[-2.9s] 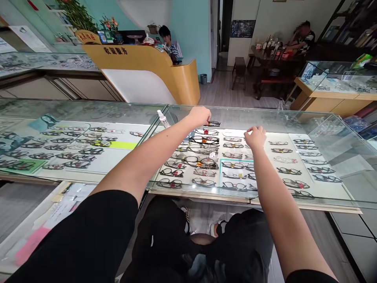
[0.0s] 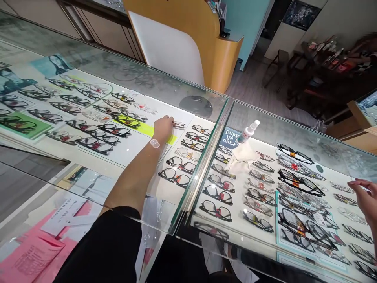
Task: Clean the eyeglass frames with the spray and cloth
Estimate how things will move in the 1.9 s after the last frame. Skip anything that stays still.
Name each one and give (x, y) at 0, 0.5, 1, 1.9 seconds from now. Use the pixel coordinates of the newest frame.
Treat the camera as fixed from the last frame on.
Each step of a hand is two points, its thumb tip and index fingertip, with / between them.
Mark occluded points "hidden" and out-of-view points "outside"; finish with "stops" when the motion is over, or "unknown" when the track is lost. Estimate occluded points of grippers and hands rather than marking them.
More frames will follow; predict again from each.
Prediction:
thin-rimmed eyeglasses with yellow tag: (176, 126) (155, 159) (108, 235) (290, 137)
left hand: (173, 124)/(173, 124) (152, 165)/(150, 166) outside (304, 142)/(301, 140)
right hand: (351, 186)/(349, 184) (349, 184)/(347, 182) (344, 181)/(341, 181) (343, 178)/(339, 176)

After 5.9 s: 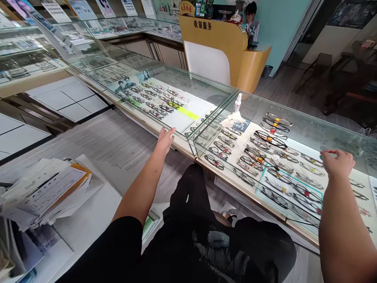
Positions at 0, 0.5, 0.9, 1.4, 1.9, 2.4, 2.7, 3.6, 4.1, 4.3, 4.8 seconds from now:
dark round eyeglasses with orange tag: (259, 160) (259, 160) (259, 160) (263, 151) (266, 143) (268, 138) (267, 144) (265, 97) (266, 98) (266, 99) (280, 107)
right hand: (322, 152)/(322, 152) (321, 151)/(321, 151) (321, 150)/(320, 151) (321, 150)/(319, 151) (321, 150)/(319, 150) (320, 150)/(319, 150) (320, 150)/(318, 150) (279, 121)/(279, 121) (274, 122)/(278, 122) (276, 121)/(278, 121) (287, 113)/(283, 117)

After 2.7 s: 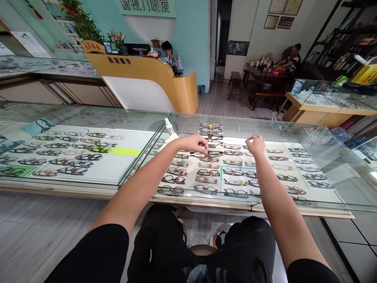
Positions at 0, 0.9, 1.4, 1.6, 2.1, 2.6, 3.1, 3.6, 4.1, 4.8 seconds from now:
dark round eyeglasses with orange tag: (206, 156) (186, 119) (188, 119) (188, 120) (198, 124) (204, 127) (204, 127) (209, 132) (199, 126) (205, 128)
left hand: (206, 153)/(206, 153) (185, 118)/(184, 121) (187, 117)/(186, 121) (187, 118)/(187, 122) (198, 123)/(196, 126) (203, 128)/(202, 128) (204, 128)/(202, 130) (208, 132)/(206, 133) (200, 124)/(199, 126) (204, 131)/(204, 130)
right hand: (248, 141)/(247, 142) (212, 131)/(212, 131) (209, 133)/(213, 132) (210, 132)/(212, 131) (201, 128)/(204, 130) (203, 131)/(206, 134) (224, 122)/(224, 122) (208, 129)/(216, 129) (217, 132)/(221, 126) (201, 137)/(205, 127)

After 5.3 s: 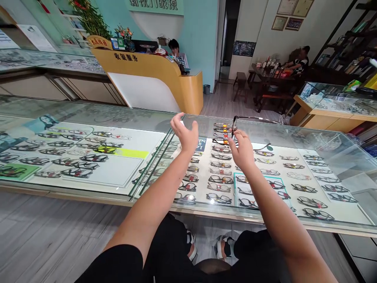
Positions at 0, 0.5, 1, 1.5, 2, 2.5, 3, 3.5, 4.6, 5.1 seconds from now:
dark round eyeglasses with orange tag: (234, 132) (238, 129) (238, 129) (233, 133) (224, 138) (231, 133) (236, 131) stops
small white spray bottle: (182, 124) (191, 127) (205, 132) (203, 132) (213, 135) (219, 135) (221, 139) (179, 120) hidden (179, 125)
cream cleaning cloth: (178, 151) (178, 151) (178, 151) (178, 151) (178, 151) (178, 151) (178, 151) (178, 151) (178, 151) (187, 148)
right hand: (229, 138)/(228, 134) (235, 136)/(232, 131) (233, 136)/(229, 135) (230, 137)/(223, 139) (225, 141)/(218, 146) (232, 135)/(223, 139) (237, 133)/(228, 133) (241, 130)/(233, 130) stops

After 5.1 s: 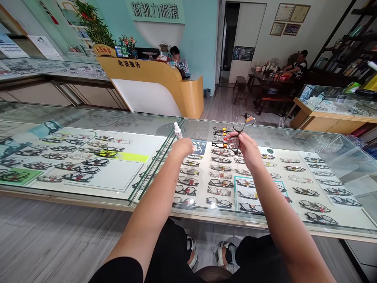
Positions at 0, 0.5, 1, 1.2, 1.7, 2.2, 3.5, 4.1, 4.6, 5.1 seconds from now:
dark round eyeglasses with orange tag: (237, 134) (235, 134) (226, 141) (226, 142) (225, 141) (223, 144) (222, 146) (220, 148) (221, 147) (223, 146)
cream cleaning cloth: (186, 153) (199, 135) hidden hidden (220, 120) (215, 130) (211, 134) (206, 132) (208, 133) (209, 134)
left hand: (194, 154)/(192, 150) (194, 129)/(192, 130) (216, 129)/(214, 127) (219, 131)/(214, 130) (219, 130)/(219, 135) (224, 139)/(225, 142) (224, 141)/(218, 144) (221, 130)/(217, 143) (225, 138)/(219, 140) (226, 140)/(218, 138)
right hand: (238, 134)/(230, 135) (236, 135)/(228, 138) (227, 141)/(219, 145) (226, 141)/(218, 146) (226, 141)/(218, 148) (224, 145)/(215, 152) (222, 146)/(215, 153) (219, 147)/(213, 157) (221, 146)/(214, 155) (222, 146)/(216, 153)

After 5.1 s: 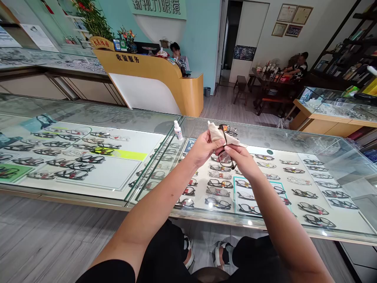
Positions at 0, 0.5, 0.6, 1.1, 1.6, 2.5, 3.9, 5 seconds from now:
dark round eyeglasses with orange tag: (225, 146) (226, 146) (223, 149) (221, 150) (221, 149) (224, 148) (236, 147) (234, 143)
cream cleaning cloth: (220, 135) (222, 135) (216, 135) (217, 137) (216, 137) (218, 136) (224, 139) (230, 153)
left hand: (229, 141)/(220, 138) (229, 141)/(221, 139) (224, 133)/(220, 143) (220, 130)/(219, 143) (219, 128)/(220, 143) (222, 135)/(221, 136) (230, 147)/(234, 132) (236, 152)/(234, 155)
right hand: (224, 146)/(217, 153) (225, 146)/(219, 153) (222, 149)/(216, 156) (220, 150)/(214, 156) (220, 149)/(215, 157) (224, 147)/(219, 156) (237, 139)/(230, 143) (238, 141)/(232, 143)

